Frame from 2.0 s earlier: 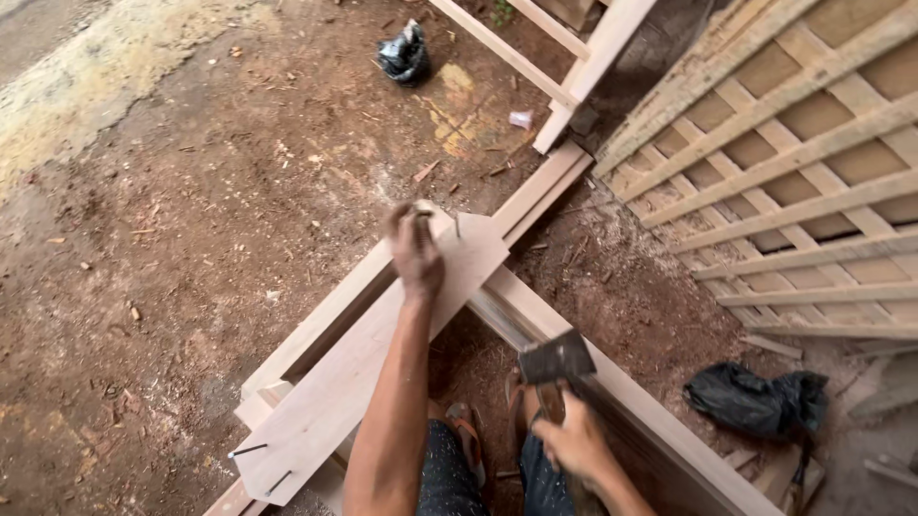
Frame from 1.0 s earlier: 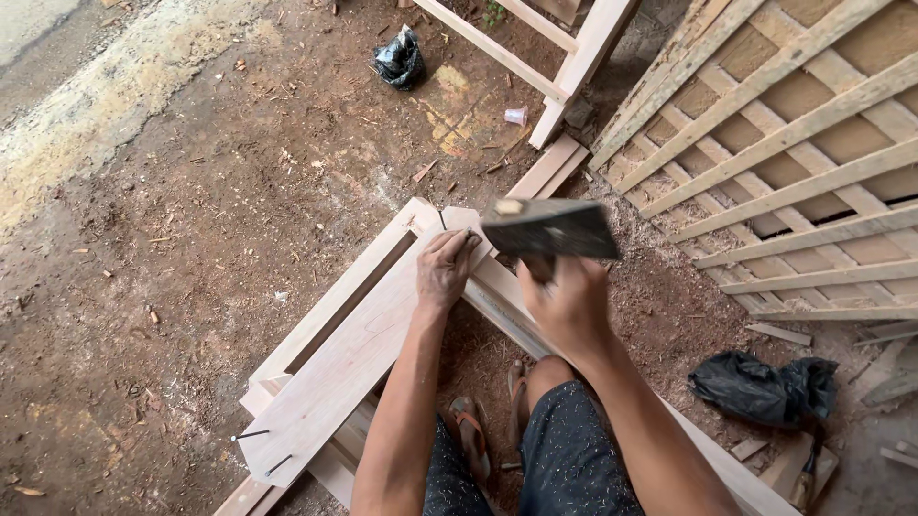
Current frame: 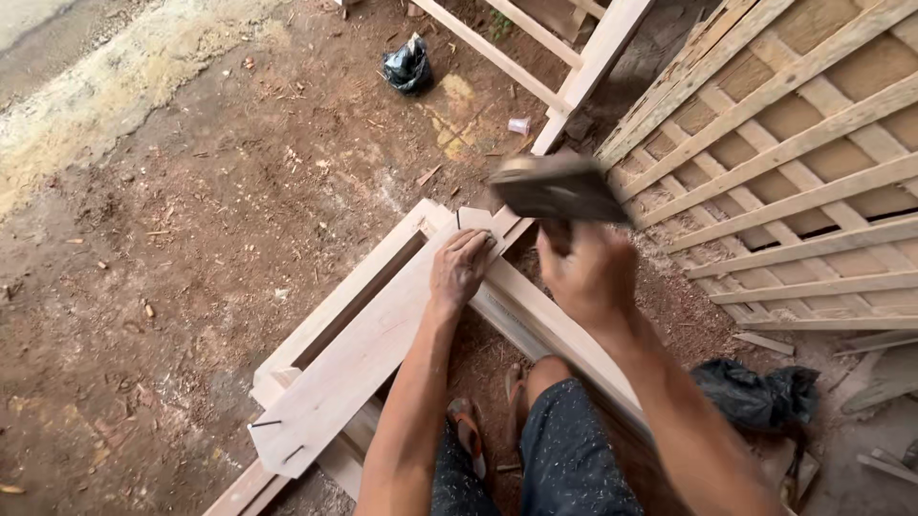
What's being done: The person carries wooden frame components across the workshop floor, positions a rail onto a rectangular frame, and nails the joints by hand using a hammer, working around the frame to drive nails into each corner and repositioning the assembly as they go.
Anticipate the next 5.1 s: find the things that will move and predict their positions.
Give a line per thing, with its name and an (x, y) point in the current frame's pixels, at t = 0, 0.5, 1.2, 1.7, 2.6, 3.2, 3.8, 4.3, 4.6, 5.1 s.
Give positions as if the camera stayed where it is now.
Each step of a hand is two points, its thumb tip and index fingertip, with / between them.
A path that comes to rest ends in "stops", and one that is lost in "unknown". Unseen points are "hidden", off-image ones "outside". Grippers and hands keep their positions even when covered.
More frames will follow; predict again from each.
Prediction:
hatchet-style hammer with wooden handle: (559, 204) (546, 246) (569, 288) (556, 281) (534, 268) (537, 274) (494, 235) (483, 229) (476, 223) (488, 230)
short wooden rail with pointed ends: (370, 344) (370, 344) (370, 344) (370, 344) (370, 344) (403, 348) (361, 310) (329, 288) (315, 278) (281, 261)
long wooden frame stile: (341, 464) (341, 464) (341, 464) (341, 464) (341, 464) outside (359, 488) (262, 394) stops
long wooden frame stile: (595, 365) (595, 365) (503, 287) (493, 274) (477, 283) (505, 296) (483, 285) (486, 284) (488, 287) (405, 213)
steel nail: (491, 241) (431, 205) (342, 150) stops
left hand: (491, 241)/(489, 233) (492, 255)/(485, 235) (386, 271)/(391, 269) (415, 252)/(416, 264) (403, 440)/(402, 430) (397, 460)/(375, 491) (360, 439)/(346, 469) (362, 309)/(345, 258) (346, 305)/(327, 250) (287, 261)/(291, 243)
right hand: (542, 227)/(553, 208) (521, 277)/(528, 270) (541, 307)/(547, 306) (523, 293)/(533, 296) (505, 283)/(513, 281) (496, 306)/(528, 287) (460, 274)/(489, 259) (442, 270)/(478, 248) (433, 263)/(470, 238) (452, 253)/(479, 254)

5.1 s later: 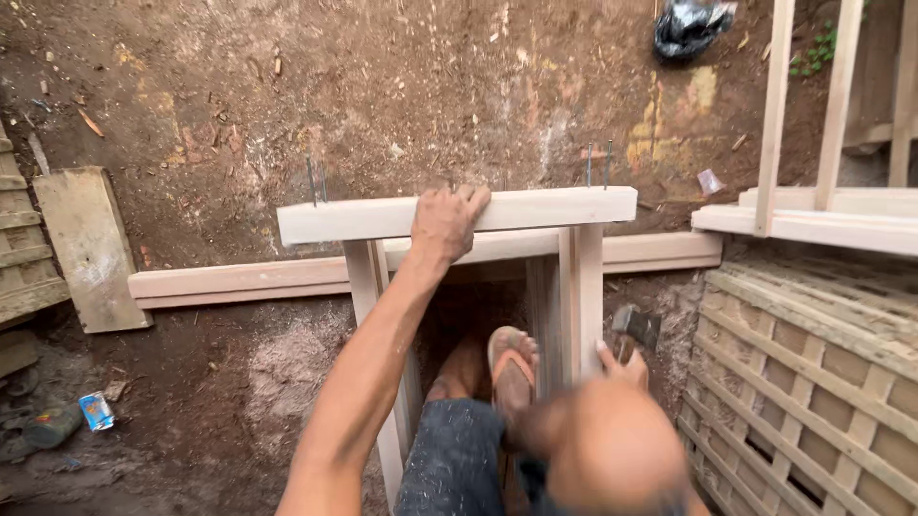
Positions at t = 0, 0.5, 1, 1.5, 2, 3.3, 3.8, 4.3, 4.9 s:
hatchet-style hammer with wooden handle: (631, 337) (676, 343) (682, 221) (654, 173) (628, 176) (630, 172) hidden hidden (643, 154)
short wooden rail with pointed ends: (459, 212) (472, 197) (460, 197) (465, 208) (461, 207) (451, 212) stops
left hand: (461, 210)/(476, 198) (469, 198)/(488, 174) (464, 194)/(474, 176) (473, 210)/(484, 189) (465, 221)/(474, 198) (479, 225)/(484, 201) (482, 227)/(485, 205) stops
right hand: (589, 328)/(603, 336) (586, 277)/(583, 274) (642, 212)/(643, 213) (622, 164)/(614, 162) (596, 180)/(595, 182) (592, 198)/(608, 195) outside (620, 191)/(641, 199) (611, 204)/(629, 205)

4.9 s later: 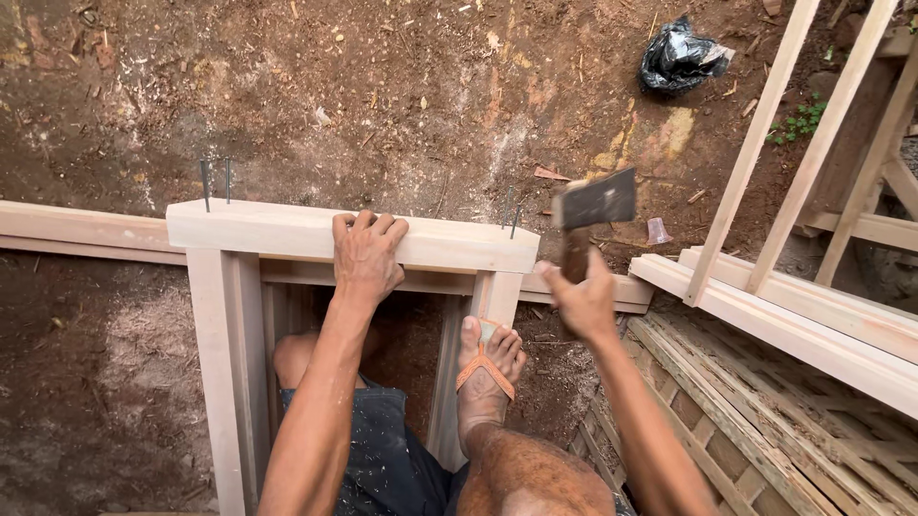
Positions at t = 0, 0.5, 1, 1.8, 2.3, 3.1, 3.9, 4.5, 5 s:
hatchet-style hammer with wooden handle: (588, 215) (572, 210) (563, 192) (550, 162) (550, 189) (550, 224) (604, 85) (545, 152) (513, 219)
left hand: (389, 257)/(401, 233) (389, 257)/(401, 231) (393, 259)/(403, 230) (400, 242)/(406, 218) (400, 246)/(404, 223) (398, 258)/(403, 229) (402, 261)/(406, 236) (403, 256)/(404, 236) (405, 253)/(406, 231)
right hand: (538, 265)/(560, 265) (527, 246)/(552, 252) outside (597, 205)/(582, 167) outside (596, 259)/(582, 232) (602, 196)/(606, 159) (578, 224)/(580, 199) (558, 258)/(559, 239)

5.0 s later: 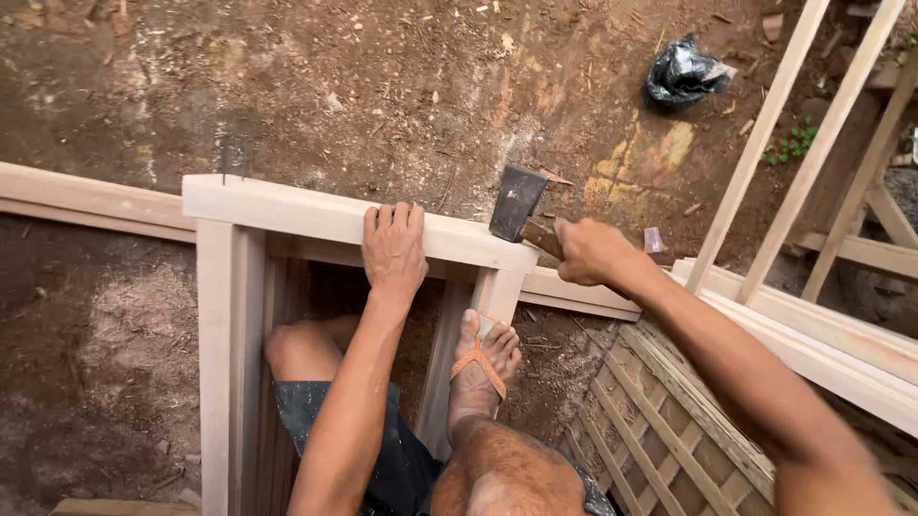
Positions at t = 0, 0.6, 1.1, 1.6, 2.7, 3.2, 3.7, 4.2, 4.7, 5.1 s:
hatchet-style hammer with wooden handle: (525, 215) (524, 203) (522, 203) (487, 173) (314, 183) (298, 186) (299, 181) (303, 186) (325, 190) (324, 192)
short wooden rail with pointed ends: (359, 221) (359, 216) (357, 209) (349, 214) (357, 226) (361, 225) (375, 227) stops
long wooden frame stile: (227, 373) (227, 373) (227, 373) (227, 373) (227, 373) (181, 328) (228, 301) (249, 265) stops
left hand: (414, 241)/(417, 218) (423, 209)/(421, 203) (421, 204)/(419, 197) (379, 237)/(389, 199) (252, 224)/(231, 169) (221, 210)/(151, 162) (233, 218)/(181, 158) (233, 226)/(194, 134) (227, 218)/(251, 175) (233, 226)/(254, 187)
right hand: (567, 256)/(569, 238) (568, 241)/(561, 226) (550, 254)/(552, 233) (457, 244)/(480, 225) (308, 234)/(316, 185) (306, 234)/(314, 188) (303, 235)/(316, 190) (313, 235)/(324, 195) (331, 242)/(343, 203) (330, 245)/(343, 205)

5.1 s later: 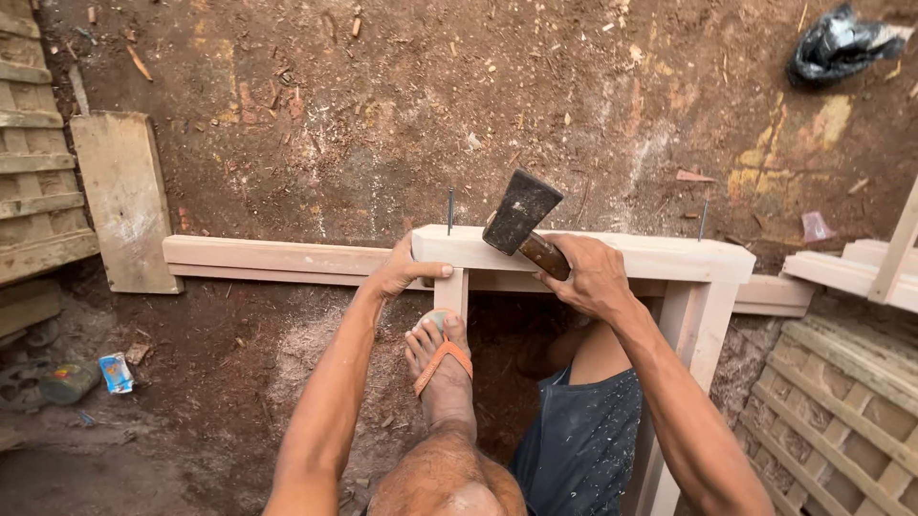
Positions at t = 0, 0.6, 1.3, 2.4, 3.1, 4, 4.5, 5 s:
hatchet-style hammer with wooden handle: (526, 226) (535, 223) (713, 224) (521, 209) (497, 209) (518, 223) (523, 208) hidden
short wooden rail with pointed ends: (582, 254) (583, 253) (564, 260) (583, 258) (568, 259) (592, 258) (586, 260) (571, 260)
left hand: (454, 268)/(454, 231) (454, 271)/(456, 232) (444, 276)/(450, 239) (441, 273)/(448, 237) (444, 268)/(451, 243) (450, 271)/(457, 245) (454, 283)/(455, 249) (456, 290)/(442, 242)
right hand: (536, 275)/(545, 236) (538, 277)/(549, 237) (745, 235)/(757, 252) (557, 239)/(559, 233) (525, 236)/(528, 238) (541, 250)/(546, 239) (564, 253)/(571, 225) (546, 90)/(545, 66)

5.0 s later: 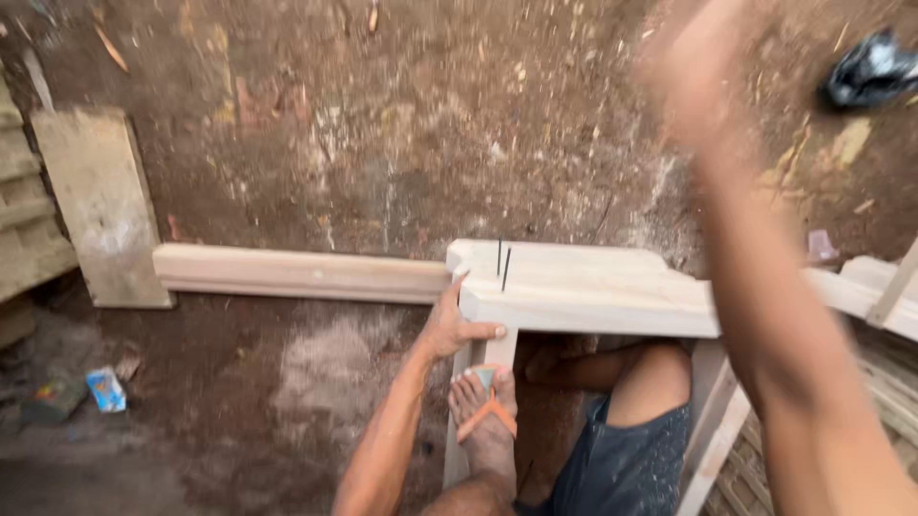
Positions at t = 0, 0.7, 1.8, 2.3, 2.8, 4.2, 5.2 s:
hatchet-style hammer with wooden handle: hidden hidden outside (665, 125) (585, 231) outside (532, 274)

